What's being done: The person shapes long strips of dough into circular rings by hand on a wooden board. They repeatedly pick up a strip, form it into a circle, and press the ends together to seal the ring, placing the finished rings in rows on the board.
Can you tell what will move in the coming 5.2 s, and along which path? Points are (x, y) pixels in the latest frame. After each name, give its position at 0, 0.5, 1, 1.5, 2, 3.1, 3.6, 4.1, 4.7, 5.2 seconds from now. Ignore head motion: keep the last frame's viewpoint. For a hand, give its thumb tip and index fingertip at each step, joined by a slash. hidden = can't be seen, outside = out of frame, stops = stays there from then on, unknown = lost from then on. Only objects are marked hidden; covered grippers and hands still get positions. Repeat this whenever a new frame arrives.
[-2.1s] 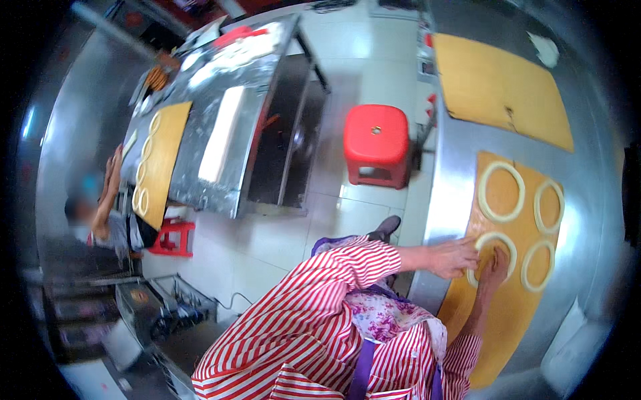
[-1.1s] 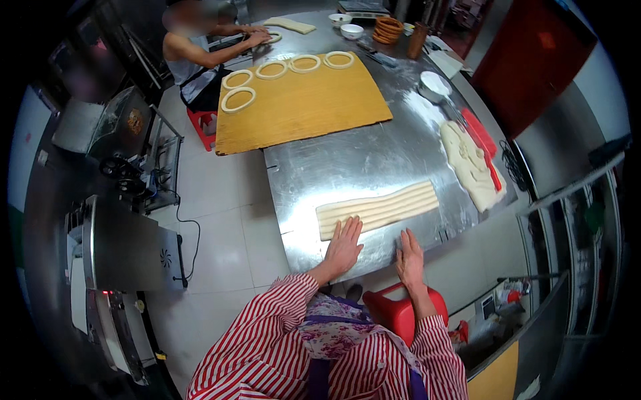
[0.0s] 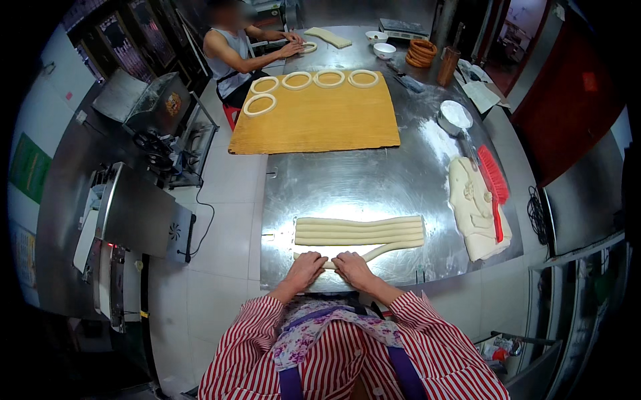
long pale dough strip: (353, 262) (350, 261) (348, 262) (337, 268) (340, 265) (336, 263) (333, 260) (333, 270) (341, 267) (341, 268)
left hand: (324, 269)/(327, 258) (307, 271)/(308, 261) (293, 270)/(293, 261) (279, 272)/(280, 263) (277, 274)/(276, 265) (269, 269)/(267, 258) (266, 257)/(264, 249) (263, 277)/(264, 272) (272, 279)/(271, 269) (272, 278)/(268, 271)
right hand: (336, 271)/(334, 261) (396, 260)/(394, 251) (407, 263)/(407, 255) (406, 264)/(401, 256) (316, 277)/(311, 260) (409, 262)/(410, 257) (409, 254)/(407, 247) (403, 269)/(404, 261) (375, 270)/(376, 254) (297, 276)/(295, 270)

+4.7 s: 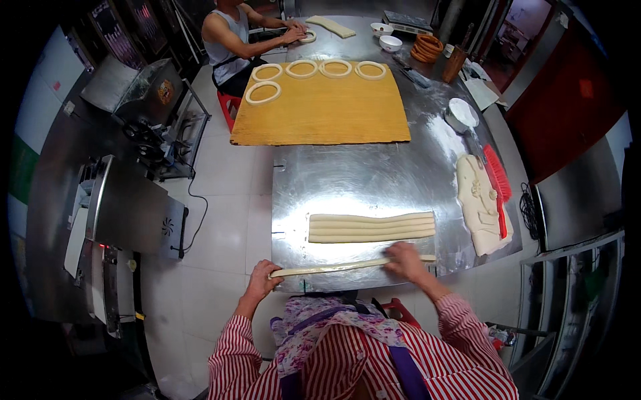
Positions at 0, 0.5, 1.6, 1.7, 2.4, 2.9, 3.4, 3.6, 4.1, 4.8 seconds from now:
long pale dough strip: (353, 265) (352, 266) (346, 272) (344, 274) (331, 369) outside outside outside outside outside
left hand: (281, 280)/(279, 270) (280, 279)/(276, 272) (267, 259)/(266, 251) (266, 256)/(266, 248) (327, 266)/(337, 266) (362, 387)/(367, 392) outside outside outside (319, 397)/outside
right hand: (385, 267)/(386, 252) (306, 276)/(304, 269) (434, 291)/(437, 283) (434, 298)/(437, 290) outside outside (223, 396)/(223, 399) outside outside (261, 398)/outside

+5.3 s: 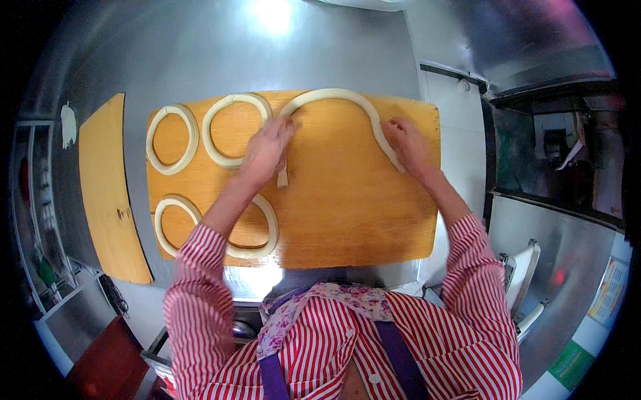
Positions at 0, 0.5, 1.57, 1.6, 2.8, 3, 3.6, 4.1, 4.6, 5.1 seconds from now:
left hand: (285, 144)/(293, 132) (306, 177)/(316, 168) (331, 172)/(329, 161) (331, 172)/(329, 161) (320, 161)/(316, 155) (321, 163)/(318, 157) (313, 164)/(321, 148) (312, 170)/(315, 161) (318, 165)/(317, 159) (319, 166)/(322, 153)
right hand: (390, 140)/(384, 125) (353, 170)/(345, 156) (346, 169)/(343, 157) (346, 169)/(344, 157) (332, 161)/(335, 156) (332, 163)/(333, 157) (327, 168)/(329, 159) (335, 174)/(335, 160) (334, 165)/(332, 156) (333, 167)/(332, 156)

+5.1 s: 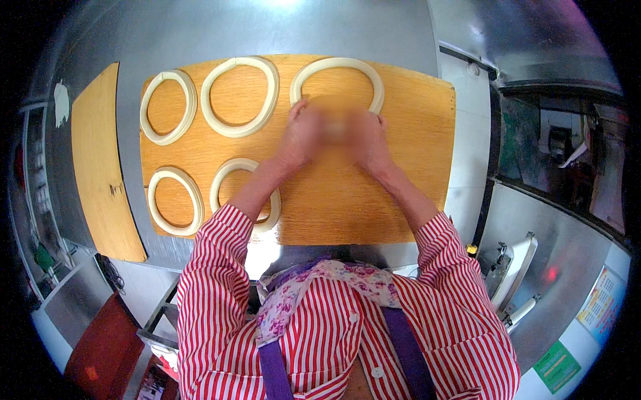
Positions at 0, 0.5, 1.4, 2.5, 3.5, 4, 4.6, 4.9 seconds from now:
long pale dough strip: (338, 62) (337, 60) (338, 63) (341, 61) (337, 145) (332, 133) (332, 134) (335, 126)
left hand: (327, 135)/(331, 122) (328, 138)/(332, 130) (323, 135)/(341, 106) (306, 89)/(298, 67) (322, 87)/(318, 77) (324, 89)/(323, 86) (317, 90)/(317, 75) (319, 73)/(328, 53)
right hand: (342, 137)/(342, 126) (341, 141)/(339, 131) (340, 155)/(337, 143) (368, 87)/(377, 86) (334, 87)/(337, 78) (334, 89)/(338, 85) (345, 91)/(347, 76) (340, 77)/(343, 59)

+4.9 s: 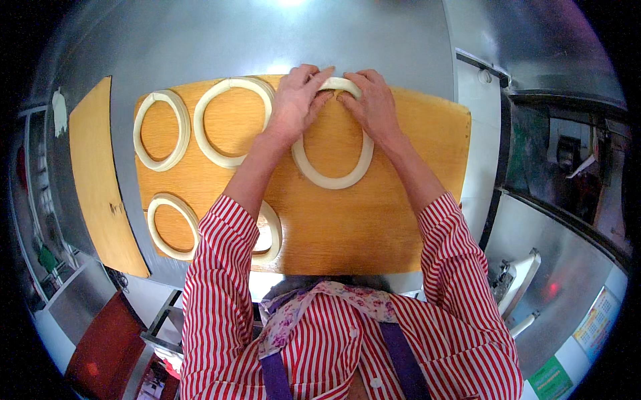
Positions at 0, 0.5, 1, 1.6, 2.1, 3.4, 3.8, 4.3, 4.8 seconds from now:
long pale dough strip: (334, 184) (334, 192) (299, 199) (284, 209) (264, 161) (129, 242) hidden hidden hidden
left hand: (322, 94)/(332, 71) (327, 150)/(333, 115) (323, 168)/(311, 136) (305, 165)/(300, 136) (282, 217)/(273, 198) (233, 321)/(233, 333) (238, 316)/(241, 326) (235, 310)/(239, 320) (251, 319)/(252, 319)
right hand: (346, 97)/(349, 76) (357, 163)/(356, 137) (310, 119)/(310, 106) (346, 169)/(336, 154) (278, 113)/(267, 107) (202, 308)/(200, 316) (215, 312)/(214, 321) (211, 306)/(212, 314) (209, 312)/(209, 312)

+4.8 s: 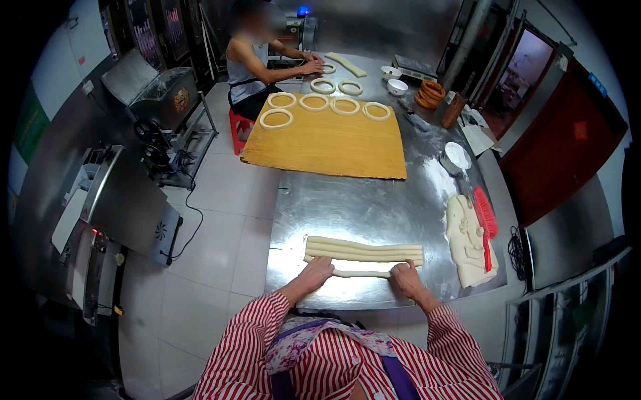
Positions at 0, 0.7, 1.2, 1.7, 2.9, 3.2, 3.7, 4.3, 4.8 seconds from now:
long pale dough strip: (361, 274) (344, 284) (346, 278) (350, 276) (361, 270) stops
left hand: (329, 274)/(329, 270) (300, 287)/(300, 277) (289, 286)/(289, 279) (304, 290)/(305, 277) (276, 287)/(272, 281) (274, 288)/(270, 281) (269, 288)/(268, 280) (317, 286)/(319, 275) (282, 286)/(281, 278)
right hand: (393, 276)/(394, 273) (378, 297)/(377, 287) (396, 287)/(394, 280) (377, 290)/(376, 278) (406, 290)/(407, 283) (408, 291)/(409, 284) (410, 289)/(411, 284) (335, 289)/(335, 277) (377, 284)/(378, 278)

